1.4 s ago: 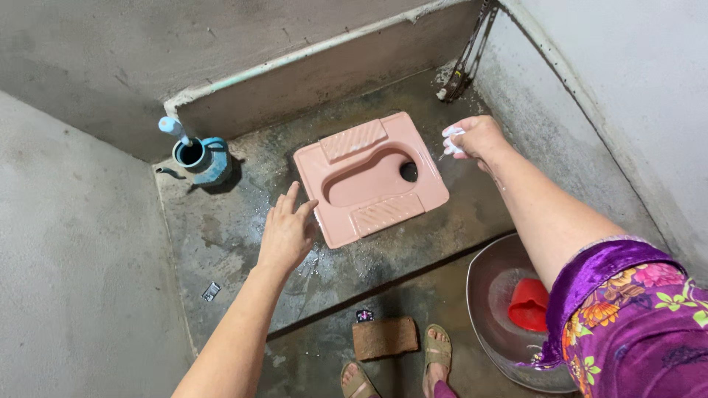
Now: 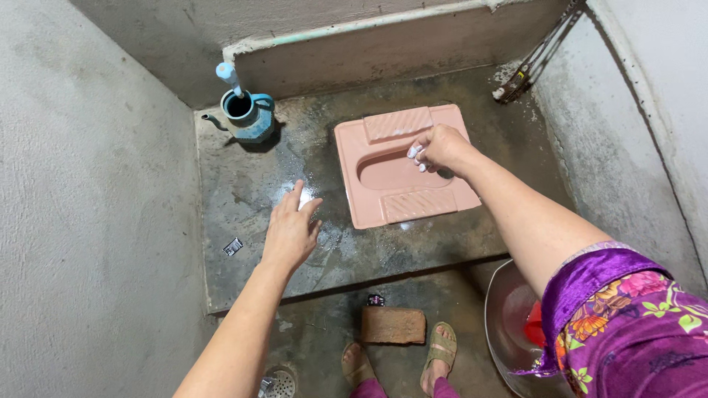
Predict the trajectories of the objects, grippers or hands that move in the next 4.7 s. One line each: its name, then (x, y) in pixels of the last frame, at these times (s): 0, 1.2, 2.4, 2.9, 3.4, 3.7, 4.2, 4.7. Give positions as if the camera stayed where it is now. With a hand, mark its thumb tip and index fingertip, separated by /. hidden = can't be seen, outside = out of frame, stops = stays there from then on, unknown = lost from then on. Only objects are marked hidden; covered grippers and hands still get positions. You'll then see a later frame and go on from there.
left hand: (319, 225)/(319, 200) (307, 206)/(304, 184) (364, 200)/(363, 178) (398, 200)/(403, 176) (422, 202)/(425, 179) (428, 200)/(430, 178) (507, 134)/(488, 95) (449, 99)/(432, 110)
right hand: (419, 159)/(412, 155) (381, 73)/(365, 62) (579, 68)/(572, 44) (585, 123)/(584, 104) (586, 131)/(586, 125) (573, 135)/(582, 115) (575, 102)/(547, 99) (556, 68)/(547, 23)

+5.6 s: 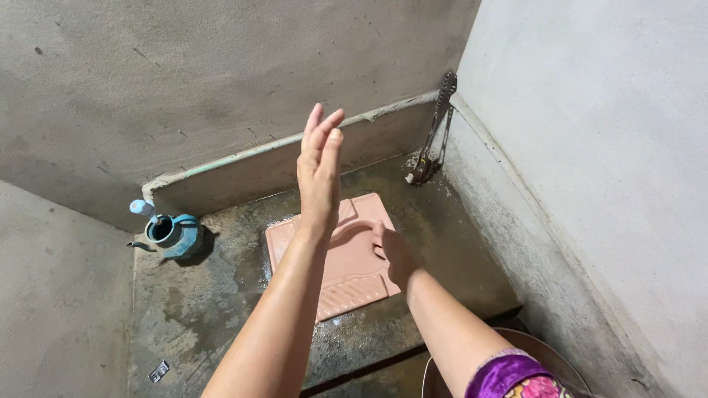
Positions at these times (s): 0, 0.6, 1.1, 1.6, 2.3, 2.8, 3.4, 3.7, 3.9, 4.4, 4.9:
left hand: (337, 150)/(341, 130) (322, 171)/(334, 166) (292, 221)/(303, 220) (271, 208)/(289, 205) (292, 236)/(288, 215) (318, 172)/(319, 133) (338, 63)/(359, 33) (345, 83)/(347, 38) (336, 80)/(339, 43) (328, 75)/(334, 50) (329, 79)/(336, 52)
right hand: (372, 214)/(357, 214) (335, 246)/(335, 203) (308, 247)/(307, 190) (352, 258)/(351, 217) (352, 254)/(361, 214) (387, 195)/(396, 161) (435, 124)/(448, 98) (434, 117)/(446, 92) (434, 112)/(447, 88) (435, 97)/(448, 73) (435, 103)/(447, 78)

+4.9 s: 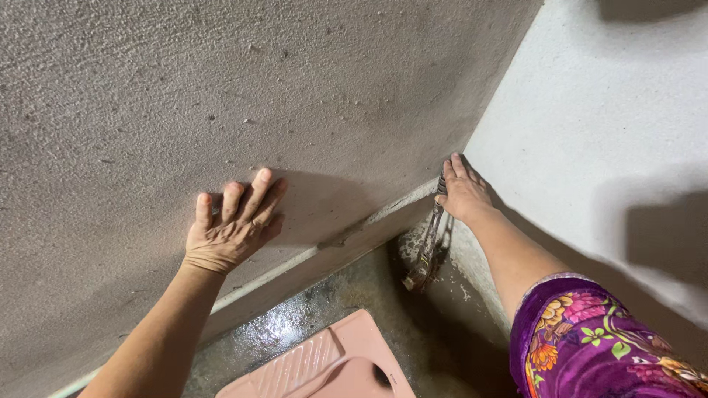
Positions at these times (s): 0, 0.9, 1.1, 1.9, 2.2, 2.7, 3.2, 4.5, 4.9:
dark long-handled toilet brush: (433, 224) (432, 215) (434, 221) (446, 249) (457, 288) (417, 331) outside outside (348, 391)
left hand: (276, 218)/(279, 181) (263, 214)/(262, 174) (267, 212)/(263, 172) (261, 214)/(252, 167) (271, 199)/(260, 147) (300, 355)/(279, 311) outside outside outside/(311, 392)
right hand: (438, 200)/(447, 161) (436, 183)/(440, 170) (439, 186)/(442, 174) (454, 233)/(470, 221) (476, 312)/(490, 304) (442, 374)/(451, 395) outside outside outside

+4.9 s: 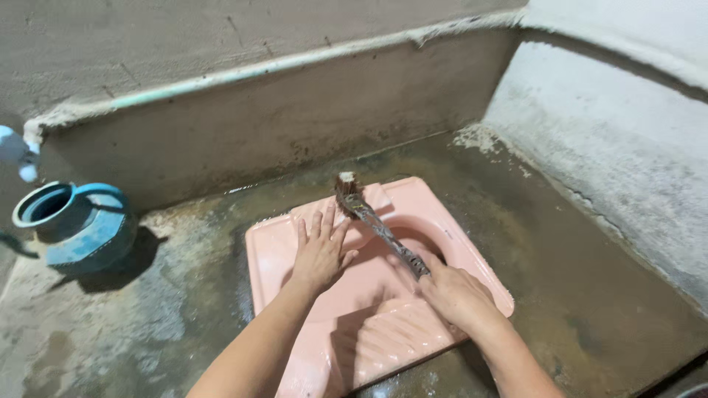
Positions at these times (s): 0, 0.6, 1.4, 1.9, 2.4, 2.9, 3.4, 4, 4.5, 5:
dark long-handled toilet brush: (387, 238) (386, 245) (390, 244) (385, 224) (372, 245) (377, 227) (381, 222) (373, 243) (384, 231) (388, 217)
left hand: (357, 253)/(345, 219) (312, 243)/(310, 210) (284, 247)/(283, 221) (292, 262)/(293, 238) (304, 262)/(307, 234) (308, 264)/(311, 236) (277, 264)/(280, 237) (278, 269)/(283, 239) (278, 273)/(283, 246) (276, 275)/(282, 249)
right hand: (425, 283)/(422, 257) (401, 287)/(411, 260) (402, 283)/(410, 260) (404, 266)/(398, 239) (390, 286)/(388, 262) (395, 271)/(390, 243) (400, 268)/(393, 237) (393, 285)/(388, 257) (402, 271)/(399, 249) (403, 254)/(402, 229)

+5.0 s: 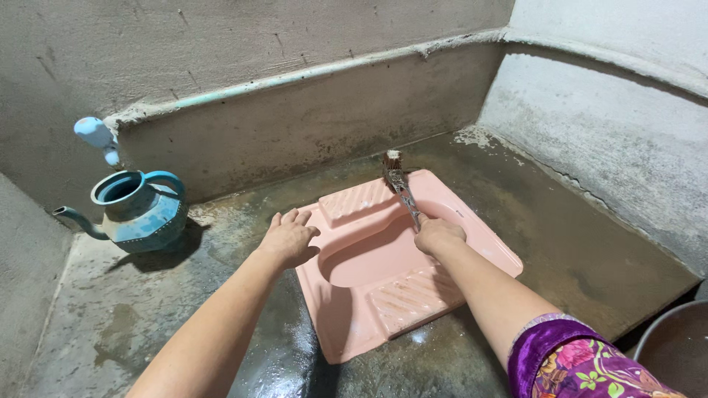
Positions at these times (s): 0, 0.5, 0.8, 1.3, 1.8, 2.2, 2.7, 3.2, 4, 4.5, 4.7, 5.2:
dark long-handled toilet brush: (409, 202) (410, 209) (408, 221) (410, 211) (410, 197) (405, 209) (392, 225) (396, 214) (389, 209) (373, 207) (366, 211) (360, 207)
left hand: (315, 254)/(317, 232) (311, 246)/(312, 223) (311, 244)/(311, 221) (312, 247)/(313, 226) (313, 251)/(315, 231) (312, 250)/(314, 229) (314, 248)/(316, 228) (313, 252)/(316, 232) (327, 253)/(328, 236) (372, 230)/(374, 240) (368, 231)/(365, 239) (352, 232)/(351, 222)
right hand: (425, 232)/(421, 213) (430, 250)/(425, 223) (432, 266)/(421, 234) (434, 259)/(425, 228) (431, 244)/(422, 214) (425, 257)/(416, 224) (413, 278)/(405, 242) (417, 266)/(407, 230) (399, 259)/(399, 221) (360, 258)/(360, 245) (378, 258)/(382, 237) (496, 239)/(477, 210)

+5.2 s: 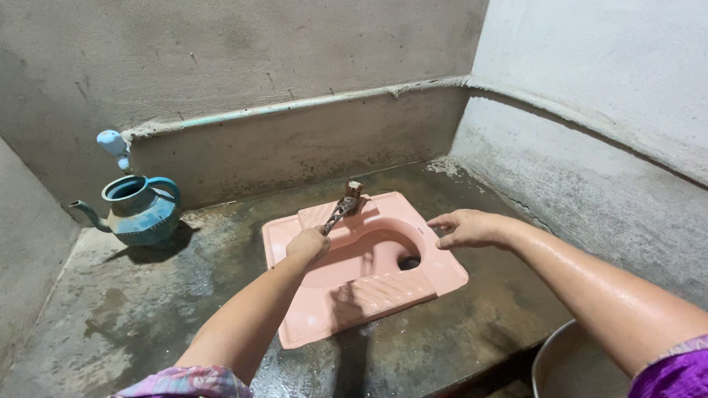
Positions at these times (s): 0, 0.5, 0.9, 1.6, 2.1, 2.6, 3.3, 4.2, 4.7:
dark long-handled toilet brush: (334, 219) (334, 225) (332, 237) (343, 220) (330, 234) (325, 238) (323, 235) (321, 236) (333, 221)
left hand: (324, 240)/(325, 232) (323, 260)/(318, 244) (323, 277)/(317, 249) (319, 258)/(330, 232) (302, 283)/(312, 251) (290, 285)/(305, 254) (294, 275)/(308, 247) (291, 274)/(307, 248) (318, 261)/(322, 233)
right hand: (439, 249)/(429, 224) (463, 254)/(450, 233) (463, 257)/(455, 239) (452, 252)/(449, 219) (431, 253)/(424, 215) (385, 230)/(385, 197) (376, 226)/(378, 192) (384, 232)/(374, 203) (387, 235)/(373, 217)

